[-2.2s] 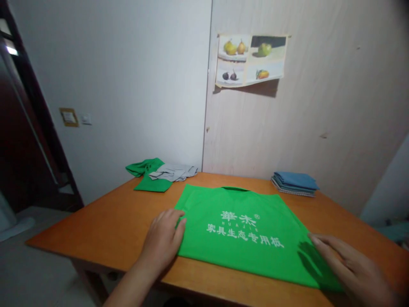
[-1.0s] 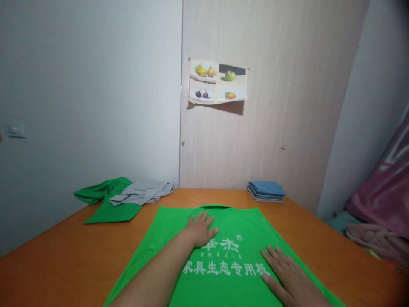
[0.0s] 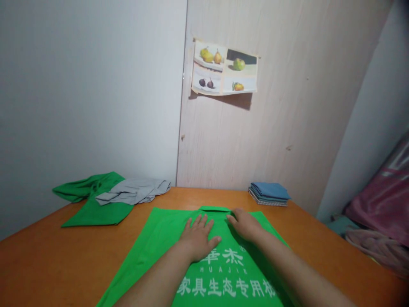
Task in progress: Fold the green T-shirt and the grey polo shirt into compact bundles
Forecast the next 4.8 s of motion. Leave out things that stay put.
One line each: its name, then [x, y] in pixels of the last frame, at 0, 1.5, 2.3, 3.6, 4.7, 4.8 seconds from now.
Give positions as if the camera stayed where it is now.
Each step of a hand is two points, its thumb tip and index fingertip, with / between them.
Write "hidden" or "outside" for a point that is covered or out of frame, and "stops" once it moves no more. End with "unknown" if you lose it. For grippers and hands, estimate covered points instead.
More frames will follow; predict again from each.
left hand: [222, 238]/[213, 222] [213, 229]/[206, 216] [216, 231]/[205, 216] [211, 228]/[205, 216] stops
right hand: [226, 216]/[230, 213] [213, 222]/[217, 214] [238, 207]/[234, 209] [212, 228]/[214, 217] [220, 222]/[224, 212] [219, 224]/[222, 214]

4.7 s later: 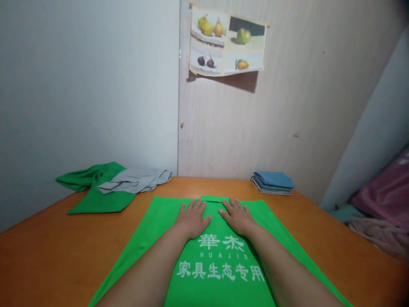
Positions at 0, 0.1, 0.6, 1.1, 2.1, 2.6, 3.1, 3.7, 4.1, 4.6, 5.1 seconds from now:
left hand: [212, 216]/[207, 204] [212, 217]/[206, 205] [198, 210]/[187, 201] [184, 205]/[179, 202] [160, 206]/[159, 205] [187, 219]/[178, 209] unknown

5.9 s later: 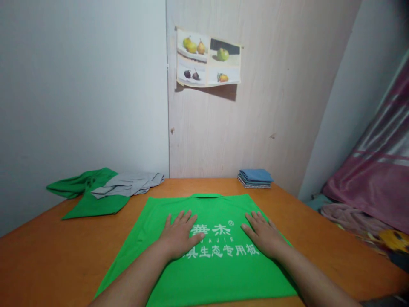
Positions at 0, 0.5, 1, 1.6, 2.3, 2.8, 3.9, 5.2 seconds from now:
green T-shirt with white lettering: [206, 239] [206, 239] [209, 237] [210, 234] [210, 230] [210, 254] [215, 252] [212, 255]
left hand: [205, 235]/[197, 217] [177, 206]/[176, 202] [168, 208]/[172, 199] [167, 206]/[169, 203] [168, 197]/[169, 197] [147, 236]/[156, 229] [140, 267]/[151, 258] [174, 274]/[181, 275]
right hand: [243, 227]/[247, 216] [241, 207]/[240, 201] [234, 204]/[229, 196] [233, 203]/[230, 201] [238, 200]/[236, 199] [256, 232]/[254, 228] [290, 250]/[288, 248] [278, 268]/[272, 266]

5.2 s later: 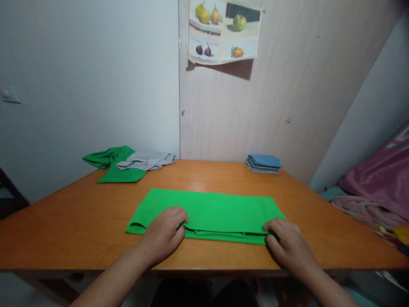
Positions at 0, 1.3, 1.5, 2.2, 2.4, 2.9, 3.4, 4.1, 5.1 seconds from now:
left hand: [181, 227]/[186, 228] [206, 236]/[211, 226] [204, 234]/[211, 225] [203, 228]/[205, 231] [208, 235]/[204, 234] [202, 219]/[200, 212] [203, 224]/[201, 215] [143, 229]/[156, 212] [134, 216]/[137, 212]
right hand: [271, 236]/[265, 234] [250, 236]/[241, 224] [249, 235]/[240, 225] [255, 233]/[250, 231] [250, 233]/[251, 234] [251, 203]/[260, 196] [234, 202]/[242, 191] [216, 219]/[222, 204] [218, 221]/[220, 208]

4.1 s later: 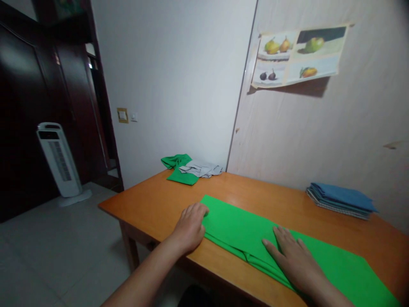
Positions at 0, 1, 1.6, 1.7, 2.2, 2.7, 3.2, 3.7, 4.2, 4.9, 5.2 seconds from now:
green T-shirt with white lettering: [263, 242] [264, 241] [262, 240] [262, 240] [262, 240] [262, 240] [262, 240] [262, 240] [262, 240] [263, 230] [263, 226]
left hand: [199, 226]/[210, 214] [192, 212]/[194, 209] [223, 208]/[221, 199] [225, 215]/[219, 202] [238, 216]/[230, 201] [269, 243]/[264, 227] [267, 239]/[270, 225] [280, 246]/[275, 227] [282, 257]/[273, 227] [282, 243]/[272, 218] unknown
right hand: [266, 245]/[273, 230] [268, 247]/[270, 234] [267, 246]/[274, 231] [266, 245]/[274, 230] [264, 243]/[273, 229] [265, 242]/[270, 224] [265, 242]/[265, 225] [274, 243]/[270, 226] [308, 252]/[320, 243] [313, 239]/[326, 233] [312, 232]/[324, 227]

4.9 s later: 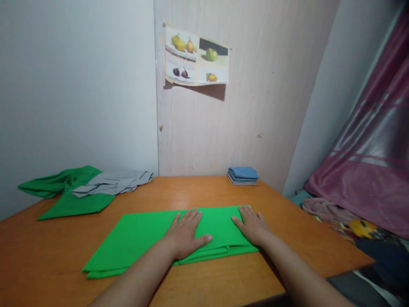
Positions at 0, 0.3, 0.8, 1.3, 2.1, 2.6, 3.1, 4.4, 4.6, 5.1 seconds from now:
right hand: [233, 218]/[240, 207] [232, 212]/[239, 203] [218, 209]/[225, 201] [214, 215]/[221, 205] [193, 220]/[200, 207] [189, 225]/[195, 210] [189, 226]/[194, 210] unknown

